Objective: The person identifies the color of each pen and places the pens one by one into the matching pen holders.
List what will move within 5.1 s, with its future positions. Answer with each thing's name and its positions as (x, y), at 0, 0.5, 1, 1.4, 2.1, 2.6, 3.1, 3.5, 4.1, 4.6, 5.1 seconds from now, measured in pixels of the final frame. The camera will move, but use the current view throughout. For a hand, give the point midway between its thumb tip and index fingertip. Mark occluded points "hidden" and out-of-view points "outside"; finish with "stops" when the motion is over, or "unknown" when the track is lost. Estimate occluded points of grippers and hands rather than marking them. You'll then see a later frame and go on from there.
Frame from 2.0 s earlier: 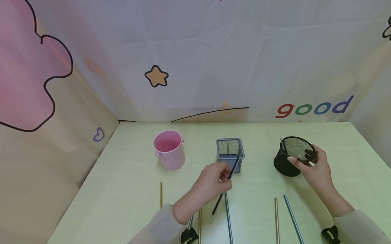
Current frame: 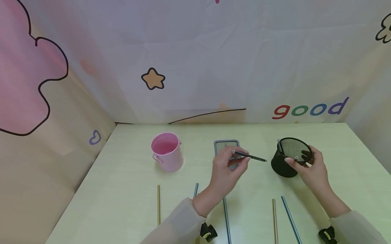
black pencil: (250, 157) (264, 155) (274, 158) (275, 158) (280, 156) (283, 155) stops
left hand: (247, 154) (259, 155) (271, 157) (271, 156) (272, 155) (277, 153) (278, 153) (279, 153) (278, 154) (270, 151) (268, 152)

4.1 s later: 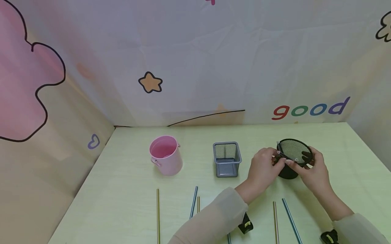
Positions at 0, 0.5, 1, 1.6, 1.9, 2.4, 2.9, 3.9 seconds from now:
left hand: (277, 155) (270, 152) (268, 154) (258, 151) (248, 148) (231, 144) (211, 141) (171, 142)
right hand: (293, 151) (293, 151) (293, 151) (293, 151) (293, 150) (290, 149) (291, 152) (290, 173)

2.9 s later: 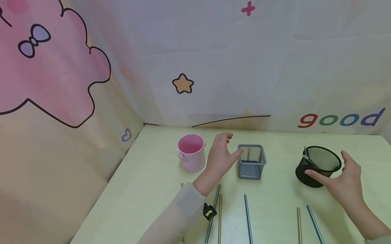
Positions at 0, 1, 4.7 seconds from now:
left hand: (237, 141) (198, 140) (192, 144)
right hand: (319, 158) (317, 179) (307, 204)

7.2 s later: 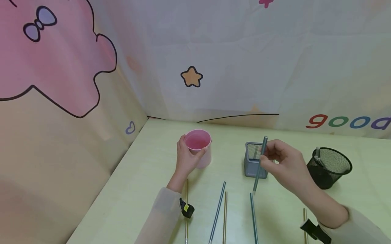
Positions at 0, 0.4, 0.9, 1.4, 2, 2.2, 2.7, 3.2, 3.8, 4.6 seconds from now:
blue pencil: (260, 165) (250, 156) (233, 147) (223, 140) (214, 135) (213, 136) (215, 138) (214, 141) (210, 144) (208, 145)
right hand: (260, 154) (250, 147) (235, 142) (226, 137) (217, 133) (216, 133) (218, 135) (218, 139) (215, 141) (213, 143)

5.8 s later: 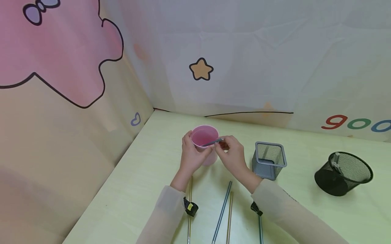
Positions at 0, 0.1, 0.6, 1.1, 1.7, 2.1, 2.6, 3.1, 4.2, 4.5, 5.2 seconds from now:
right hand: (217, 142) (217, 141) (225, 141) (231, 146) (243, 156) (250, 166) (258, 180) (260, 198) (258, 206) stops

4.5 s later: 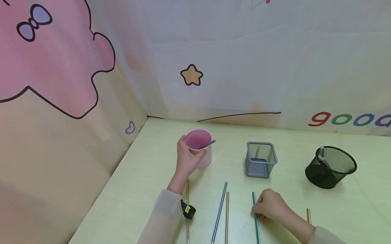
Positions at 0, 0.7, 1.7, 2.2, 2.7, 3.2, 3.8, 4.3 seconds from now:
blue pencil: (256, 218) (257, 217) (258, 216) (259, 214) (261, 210) (261, 205) (255, 182) (255, 160)
right hand: (254, 204) (254, 205) (254, 202) (255, 196) (257, 188) (257, 181) (259, 166) (260, 154)

